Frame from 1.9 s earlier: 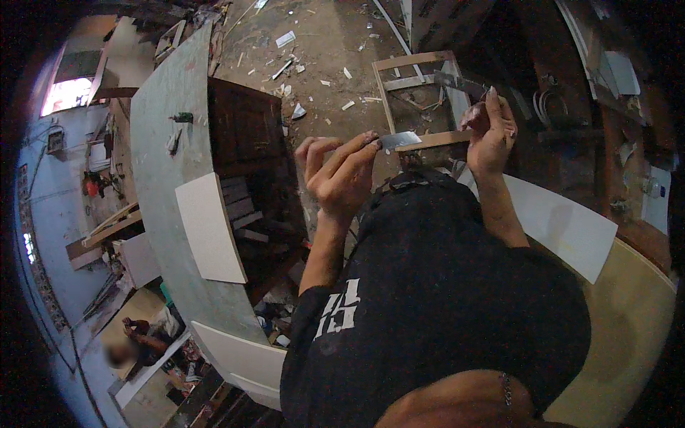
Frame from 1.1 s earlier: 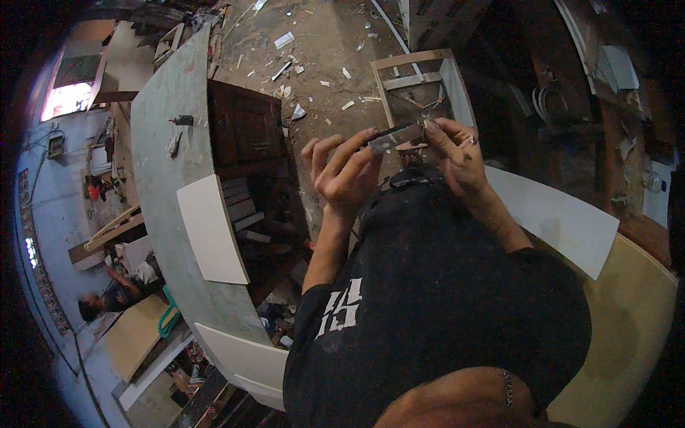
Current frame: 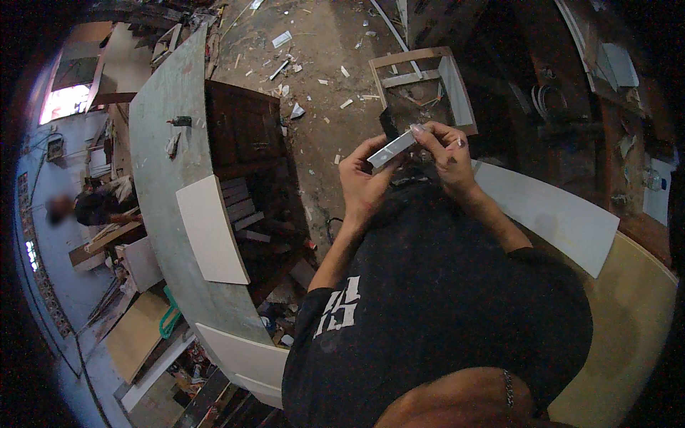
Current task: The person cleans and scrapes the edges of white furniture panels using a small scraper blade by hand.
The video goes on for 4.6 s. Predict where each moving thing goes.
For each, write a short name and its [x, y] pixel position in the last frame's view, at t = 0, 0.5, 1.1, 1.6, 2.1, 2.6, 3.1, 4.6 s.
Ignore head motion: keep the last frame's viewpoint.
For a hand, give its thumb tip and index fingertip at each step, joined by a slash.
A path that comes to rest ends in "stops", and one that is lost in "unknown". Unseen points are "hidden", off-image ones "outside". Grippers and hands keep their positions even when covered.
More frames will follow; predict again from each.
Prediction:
small dark scraper blade: [389, 125] [389, 128] [389, 127] [391, 128] [396, 127] [395, 131] [400, 152] [391, 131]
left hand: [399, 155]/[390, 138] [400, 160]/[392, 144] [401, 159]/[396, 147] [404, 160]/[399, 151] [400, 161]/[397, 150] [401, 164]/[396, 152] [402, 167]/[397, 156] [399, 162]/[393, 148]

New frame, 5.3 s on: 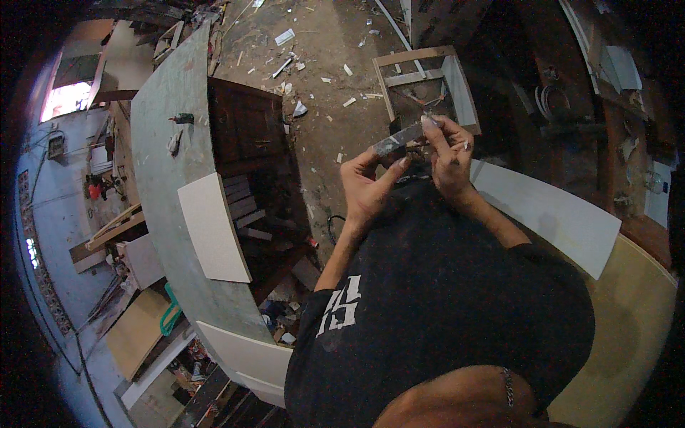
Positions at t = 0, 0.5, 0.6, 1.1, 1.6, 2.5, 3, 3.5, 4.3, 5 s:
small dark scraper blade: [395, 128] [397, 151] [400, 149] [387, 139] [398, 133] [337, 153] [257, 281] [236, 261] [237, 178] [225, 180]
clear plastic blade case: [398, 140] [398, 137] [399, 133] [507, 82] [628, 184] hidden hidden hidden hidden hidden
left hand: [403, 164]/[398, 152] [398, 166]/[395, 152] [399, 165]/[394, 151] [394, 157]/[389, 153] [404, 149]/[402, 151] [353, 177]/[356, 172] [270, 293]/[266, 281] [254, 297]/[260, 299] [212, 194]/[205, 185] [213, 188]/[210, 181]
right hand: [427, 121]/[420, 132] [426, 122]/[419, 129] [429, 118]/[421, 125] [527, 104]/[514, 101] [627, 177]/[624, 174] [355, 130]/[327, 160] [253, 285]/[256, 278] [230, 258]/[234, 257] [235, 176]/[236, 172] [227, 182]/[226, 178]

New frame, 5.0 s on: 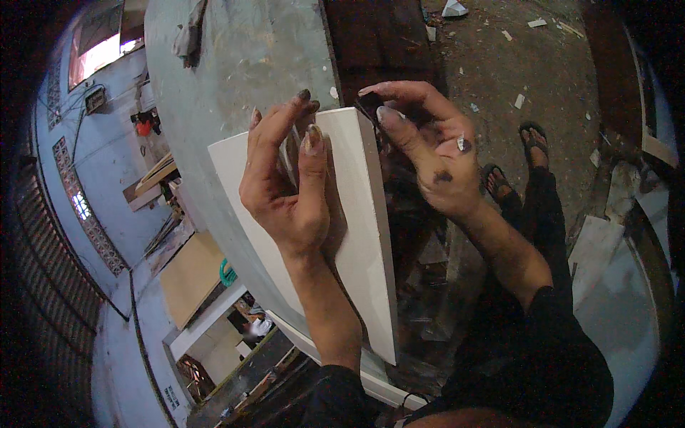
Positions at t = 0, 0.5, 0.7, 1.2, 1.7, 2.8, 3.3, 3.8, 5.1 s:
small dark scraper blade: [368, 106] [372, 103] [364, 104] [360, 104] [395, 106] [363, 113] [386, 122] [394, 221] [390, 207]
left hand: [313, 136]/[298, 105] [318, 137]/[303, 106] [316, 139]/[301, 109] [320, 137]/[307, 108] [318, 137]/[305, 109] [316, 134]/[303, 103] [318, 131]/[305, 99] [321, 116]/[301, 85] [314, 113]/[304, 82]
right hand: [383, 115]/[369, 95] [385, 111]/[375, 92] [379, 112]/[369, 90] [374, 112]/[364, 93] [401, 112]/[399, 80] [379, 123]/[372, 98] [396, 125]/[392, 103] [411, 210]/[395, 214] [395, 200]/[391, 197]

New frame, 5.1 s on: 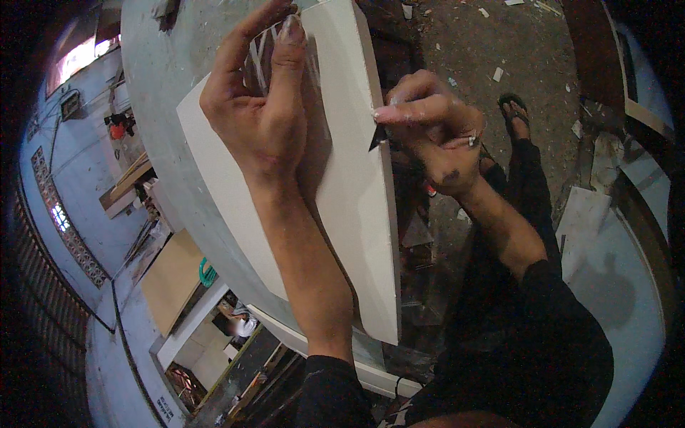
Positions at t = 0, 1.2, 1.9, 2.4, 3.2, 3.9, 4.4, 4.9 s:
small dark scraper blade: [379, 136] [443, 115] [447, 111] [447, 113] [453, 117] [460, 114] stops
left hand: [292, 27]/[283, 3] [375, 104]/[312, 42] [377, 130]/[300, 62] [385, 176]/[321, 109] [372, 162]/[309, 86] [352, 118]/[282, 56] [333, 58]/[267, 26] [361, 151]/[301, 82]
right hand: [384, 132]/[380, 119] [451, 119]/[447, 104] [455, 114]/[450, 101] [454, 116]/[450, 105] [461, 119]/[457, 107] [470, 117]/[464, 105] stops

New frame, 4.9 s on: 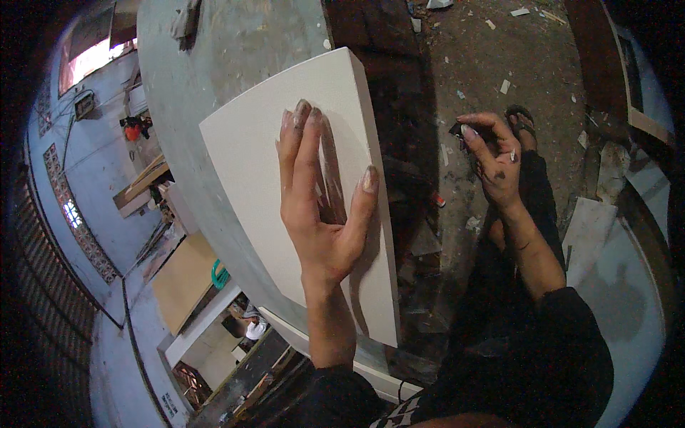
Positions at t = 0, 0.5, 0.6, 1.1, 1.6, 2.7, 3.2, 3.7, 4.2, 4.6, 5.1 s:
small dark scraper blade: [457, 129] [451, 129] [451, 130] [463, 125] [460, 129] [467, 126] [466, 131] [427, 122] [364, 49] [354, 46] [379, 72]
left hand: [365, 171]/[314, 113] [337, 72]/[281, 41] [350, 91]/[299, 48] [364, 128]/[316, 76] [372, 174]/[322, 111] [400, 274]/[397, 243] [353, 103]/[298, 68] [362, 113]/[313, 67] [352, 159]/[311, 94] [339, 136]/[310, 86] [343, 132]/[315, 84]
right hand: [466, 132]/[461, 123] [460, 132]/[455, 122] [461, 133]/[457, 124] [473, 128]/[469, 117] [468, 132]/[465, 123] [476, 128]/[471, 119] [475, 133]/[471, 123] [437, 120]/[432, 111] [372, 54]/[370, 34] [363, 52]/[360, 33] [385, 73]/[386, 55]

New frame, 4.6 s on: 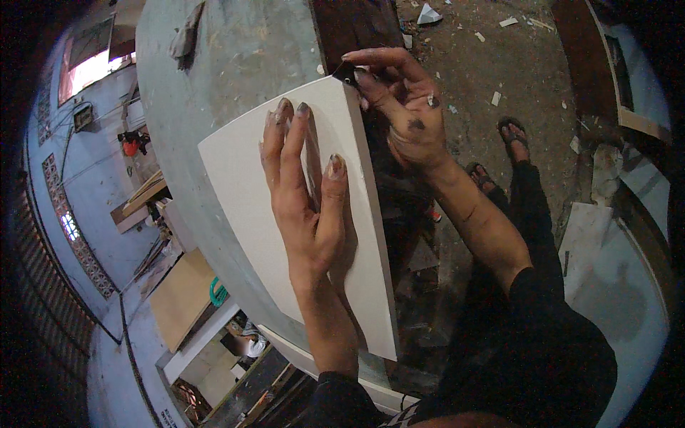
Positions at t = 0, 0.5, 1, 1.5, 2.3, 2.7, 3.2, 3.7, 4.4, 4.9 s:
small dark scraper blade: [345, 73] [369, 97] [363, 93] [411, 159] [434, 171] [432, 172] [428, 170] [412, 134] [379, 111] [401, 244]
left hand: [333, 160]/[304, 112] [337, 157]/[309, 110] [338, 137]/[315, 93] [357, 113]/[304, 77] [345, 135]/[306, 104] [348, 131]/[308, 100] [339, 134]/[309, 101] [340, 129]/[299, 100] [304, 134]/[289, 99] [341, 112]/[295, 81]
right hand: [354, 78]/[350, 59] [375, 98]/[376, 81] [372, 100]/[370, 80] [410, 164]/[411, 147] [439, 173]/[438, 159] [438, 175]/[435, 163] [435, 172]/[431, 160] [419, 137]/[413, 120] [388, 123]/[386, 102] [399, 236]/[404, 227]

